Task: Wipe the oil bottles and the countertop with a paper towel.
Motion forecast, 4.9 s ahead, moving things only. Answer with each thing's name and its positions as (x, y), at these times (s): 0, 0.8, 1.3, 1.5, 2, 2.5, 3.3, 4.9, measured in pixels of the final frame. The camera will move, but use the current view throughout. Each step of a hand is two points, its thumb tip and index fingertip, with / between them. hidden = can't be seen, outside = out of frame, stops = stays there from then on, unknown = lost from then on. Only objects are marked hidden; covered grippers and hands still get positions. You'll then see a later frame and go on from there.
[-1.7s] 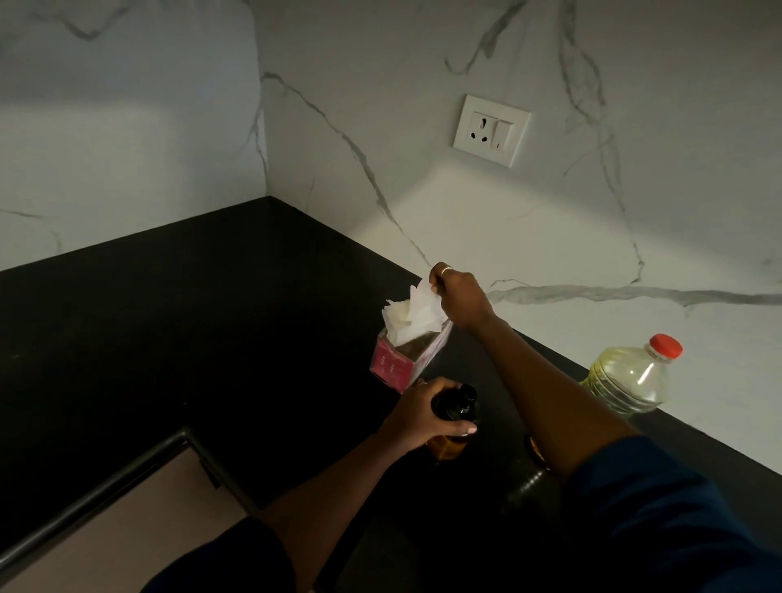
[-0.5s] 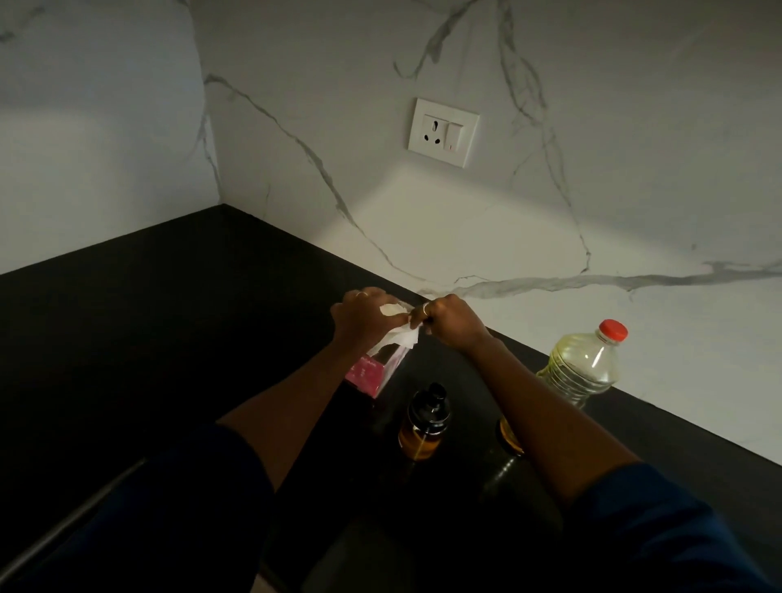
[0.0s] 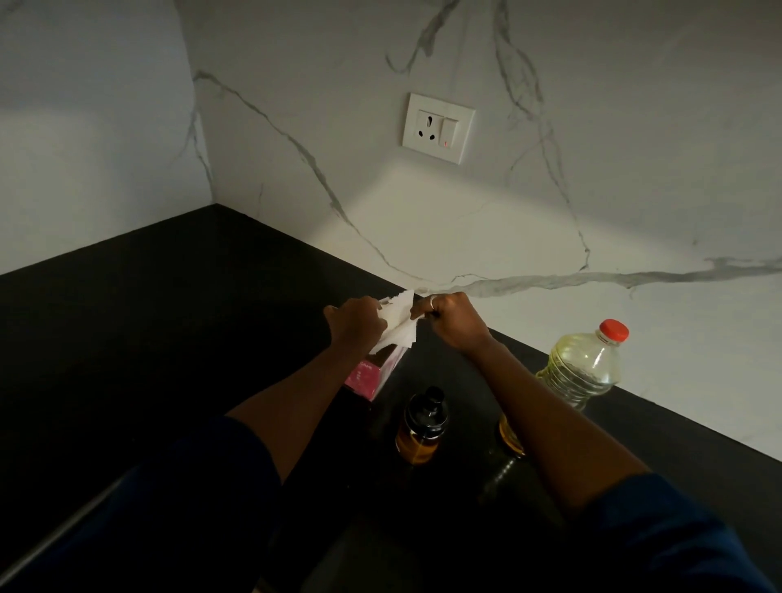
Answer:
white paper towel: (400, 317) (444, 306) (465, 339) (487, 348) (443, 390) (444, 385) (453, 397) (458, 409)
left hand: (379, 314)/(372, 306) (382, 311)/(367, 293) (419, 347)/(420, 332) (441, 384)/(443, 362) (430, 431)/(424, 386) (438, 426)/(422, 386) (450, 429)/(413, 389) (443, 428)/(422, 402)
right hand: (436, 313)/(413, 313) (464, 286)/(461, 283) (491, 318)/(490, 316) (508, 326)/(511, 324) (440, 420)/(439, 406) (446, 418)/(446, 395) (455, 401)/(457, 390) (446, 452)/(447, 430)

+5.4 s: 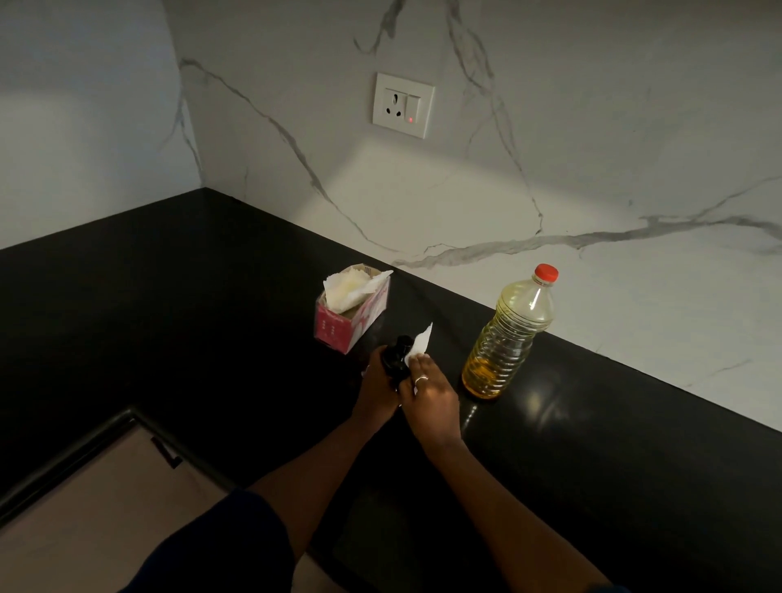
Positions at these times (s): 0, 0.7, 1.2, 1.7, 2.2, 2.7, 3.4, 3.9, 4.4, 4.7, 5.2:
white paper towel: (419, 347) (424, 348) (426, 344) (412, 343) (427, 345) (429, 347) (433, 350) (443, 352) stops
small oil dispenser with black cap: (396, 368) (398, 372) (400, 366) (402, 366) (405, 365) (405, 368) (410, 368) stops
left hand: (404, 367)/(396, 351) (411, 371)/(389, 351) (415, 376)/(391, 352) (428, 381)/(416, 372) (411, 371)/(398, 347) (420, 388)/(391, 353) (404, 362)/(409, 329) (411, 354)/(411, 336) (415, 355)/(409, 344) (415, 360)/(413, 348) (415, 356)/(413, 336)
right hand: (404, 388)/(411, 362) (412, 399)/(412, 372) (411, 395)/(413, 369) (390, 377)/(390, 367) (417, 395)/(418, 364) (422, 382)/(424, 360) (422, 395)/(420, 372) (421, 383)/(436, 351) (422, 393)/(437, 360) stops

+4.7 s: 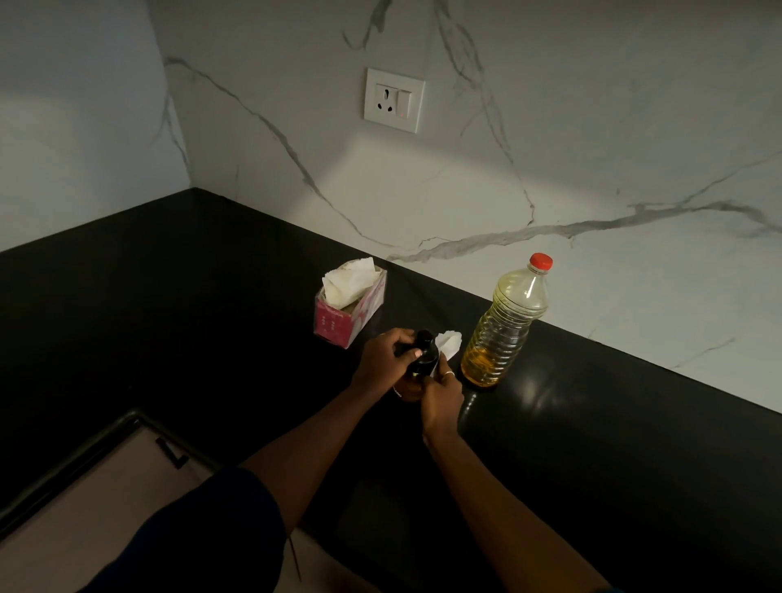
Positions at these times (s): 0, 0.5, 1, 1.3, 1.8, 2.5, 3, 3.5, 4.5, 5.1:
small oil dispenser with black cap: (417, 366) (412, 363) (403, 362) (402, 360) (404, 357) (403, 361) (404, 363) (408, 363) (399, 368) (404, 361)
left hand: (416, 351)/(414, 340) (416, 347)/(413, 328) (417, 345)/(409, 324) (417, 338)/(405, 323) (405, 336)/(402, 325) (406, 343)/(403, 327) (416, 362)/(406, 330) (411, 343)/(409, 330) (414, 351)/(407, 331) (407, 342)/(395, 341)
right hand: (425, 379)/(436, 351) (426, 384)/(438, 356) (428, 373)/(456, 352) (422, 370)/(443, 346) (417, 384)/(422, 357) (413, 378)/(428, 351) (420, 383)/(436, 355) (425, 367)/(431, 343) stops

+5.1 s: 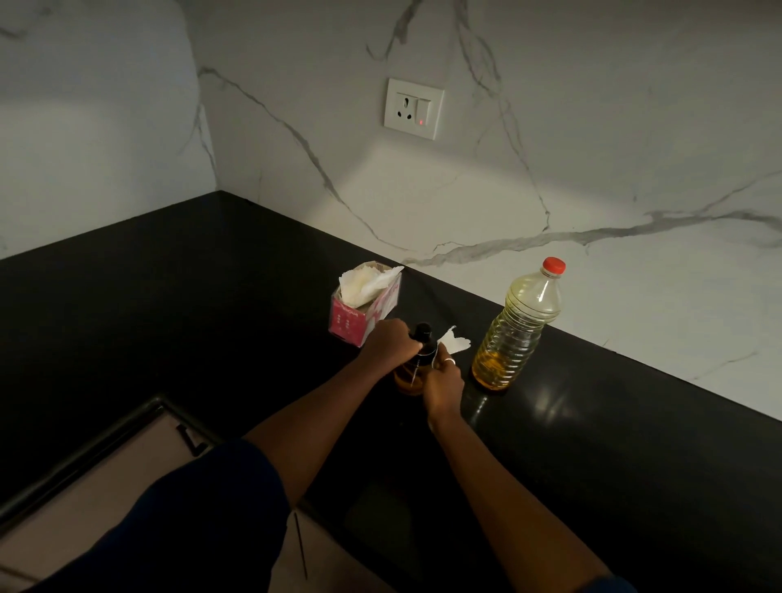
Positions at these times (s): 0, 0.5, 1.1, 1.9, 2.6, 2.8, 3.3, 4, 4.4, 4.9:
white paper towel: (452, 345) (451, 360) (452, 380) (452, 371) (456, 362) (452, 373) (458, 354) (453, 364) (456, 368) (455, 376)
left hand: (419, 342)/(407, 341) (424, 347)/(423, 324) (434, 351)/(414, 335) (439, 349)/(422, 330) (436, 349)/(425, 328) (440, 350)/(420, 330) (432, 342)/(413, 337) (433, 350)/(423, 331) stops
right hand: (429, 374)/(440, 346) (429, 391)/(439, 366) (429, 404)/(438, 382) (431, 392)/(431, 374) (436, 387)/(445, 364) (433, 396)/(434, 372) (434, 378)/(442, 353) (438, 388)/(438, 366) (441, 384)/(445, 368) (438, 391)/(434, 372)

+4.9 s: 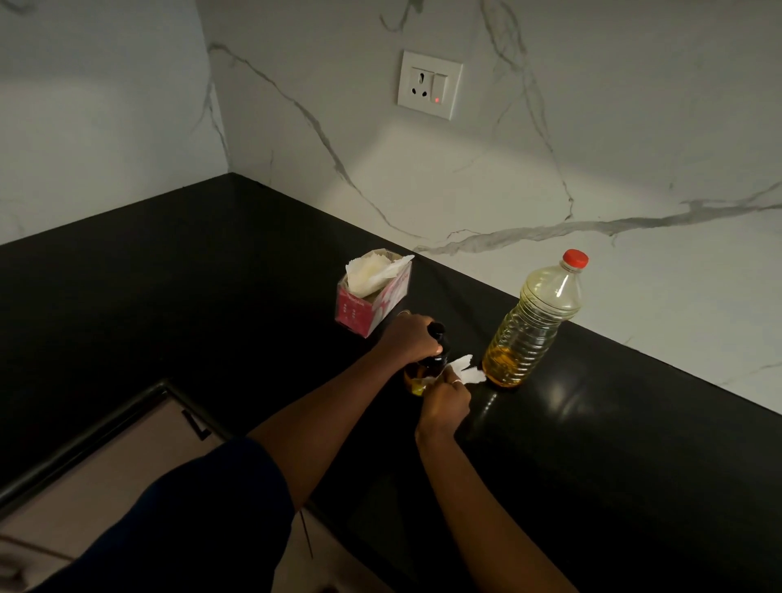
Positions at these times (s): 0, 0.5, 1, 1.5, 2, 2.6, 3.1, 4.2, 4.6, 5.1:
white paper towel: (463, 372) (459, 374) (465, 352) (463, 370) (460, 377) (460, 375) (457, 383) (458, 374) (462, 362) (462, 372)
right hand: (444, 387)/(441, 366) (443, 399)/(434, 373) (456, 379)/(448, 356) (446, 389)/(441, 367) (439, 386)/(427, 368) (435, 387)/(430, 366) (429, 391)/(426, 375) (433, 391)/(433, 368) (440, 386)/(448, 364) (431, 386)/(443, 364)

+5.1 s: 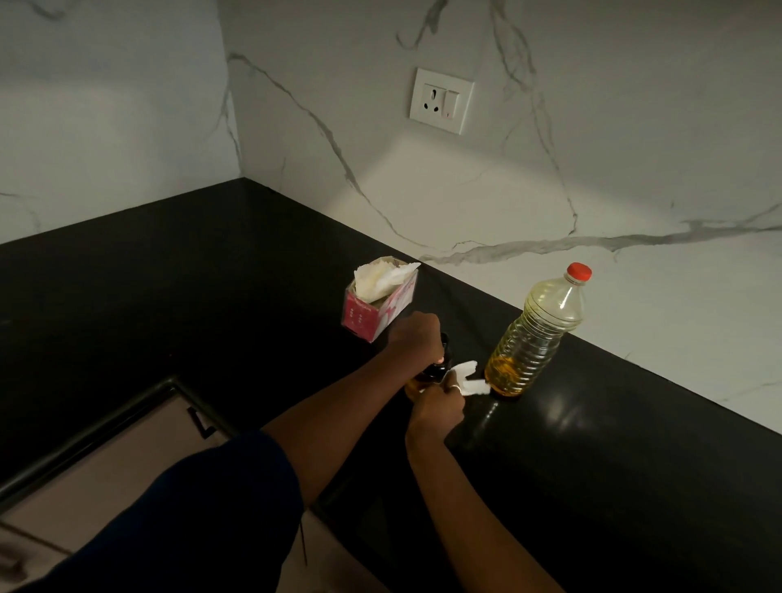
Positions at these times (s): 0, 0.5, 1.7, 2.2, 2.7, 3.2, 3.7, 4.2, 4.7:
white paper towel: (466, 379) (455, 390) (606, 305) (593, 296) (595, 294) (599, 296) stops
small oil dispenser with black cap: (429, 369) (432, 363) (487, 309) stops
clear plastic oil bottle with red cap: (536, 331) (536, 331) (538, 331) (539, 333) (538, 334) (541, 336) (542, 341) (539, 346) (541, 349)
left hand: (441, 348)/(428, 333) (440, 344)/(426, 329) (561, 323)/(556, 267) (560, 313)/(559, 274) (571, 311)/(555, 280) (574, 319)/(552, 279) (567, 331)/(562, 287) (569, 328)/(564, 279) (565, 330)/(565, 287)
right hand: (435, 391)/(446, 371) (431, 392)/(430, 383) (617, 303)/(623, 301) (570, 305)/(589, 299) (585, 303)/(596, 291) (593, 302)/(597, 290) (592, 311)/(598, 297) (575, 314)/(588, 297) (572, 317)/(584, 299)

